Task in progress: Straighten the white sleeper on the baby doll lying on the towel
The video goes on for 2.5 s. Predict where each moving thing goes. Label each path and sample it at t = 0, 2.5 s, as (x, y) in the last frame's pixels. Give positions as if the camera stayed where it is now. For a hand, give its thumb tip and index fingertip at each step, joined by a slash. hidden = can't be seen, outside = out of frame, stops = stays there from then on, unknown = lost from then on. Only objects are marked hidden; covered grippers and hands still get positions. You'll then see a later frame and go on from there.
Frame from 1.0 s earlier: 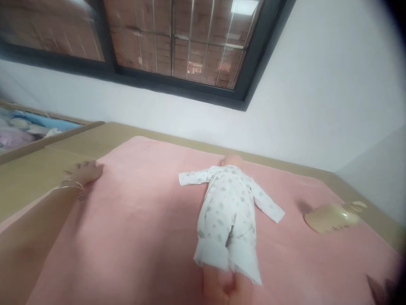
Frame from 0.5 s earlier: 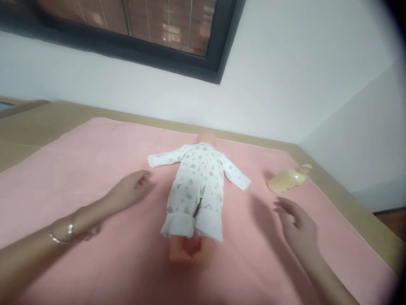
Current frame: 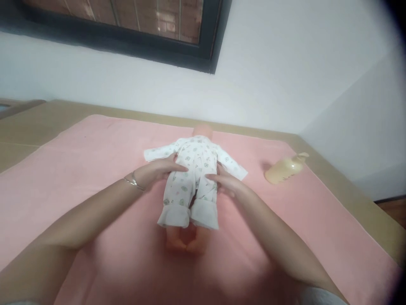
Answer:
baby doll in white patterned sleeper: (195, 168) (199, 178)
right hand: (206, 175)/(211, 160) (220, 196)/(220, 172)

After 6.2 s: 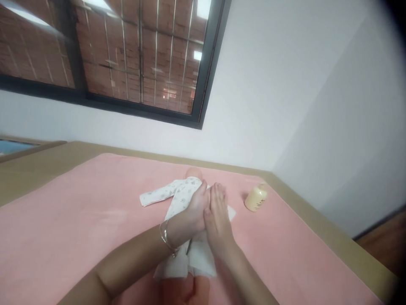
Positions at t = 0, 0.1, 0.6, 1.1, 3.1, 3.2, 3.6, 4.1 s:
baby doll in white patterned sleeper: (188, 212) (188, 212) (188, 212) (188, 212) (187, 199) stops
left hand: (207, 181)/(223, 183) (204, 175)/(217, 178) (192, 167)/(202, 166) (190, 167)/(198, 164) unknown
right hand: (206, 210)/(213, 187) (200, 211)/(210, 188) (200, 180)/(205, 169) (191, 182)/(198, 170) (187, 190)/(187, 181) (185, 197)/(186, 184) (186, 191)/(185, 182) (184, 195)/(179, 190)

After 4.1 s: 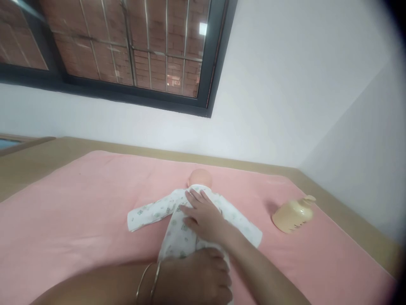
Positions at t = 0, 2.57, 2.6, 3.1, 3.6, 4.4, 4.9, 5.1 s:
baby doll in white patterned sleeper: (193, 230) (192, 235) (191, 235) (193, 226) (198, 216) (195, 212) (197, 218) (193, 224)
left hand: (225, 302)/(216, 298) outside/(211, 303) outside/(211, 303) (215, 259)/(216, 260) (191, 188)/(186, 189) (193, 190)/(192, 194) stops
right hand: (187, 217)/(181, 206) (186, 219)/(190, 197) (186, 217)/(189, 196) (204, 201)/(205, 206) (202, 187)/(205, 195) (202, 193)/(202, 197) (206, 193)/(206, 197) (202, 197)/(202, 202)

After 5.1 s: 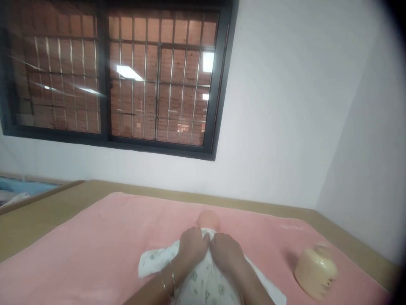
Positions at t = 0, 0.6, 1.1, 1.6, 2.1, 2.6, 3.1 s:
baby doll in white patterned sleeper: (207, 271) (210, 278) (207, 280) (210, 281) (211, 284) (212, 284) (210, 280)
right hand: (214, 240)/(215, 247) (215, 231)/(216, 242) (212, 235)/(212, 242) (215, 246)/(216, 249) (216, 231)/(219, 243) stops

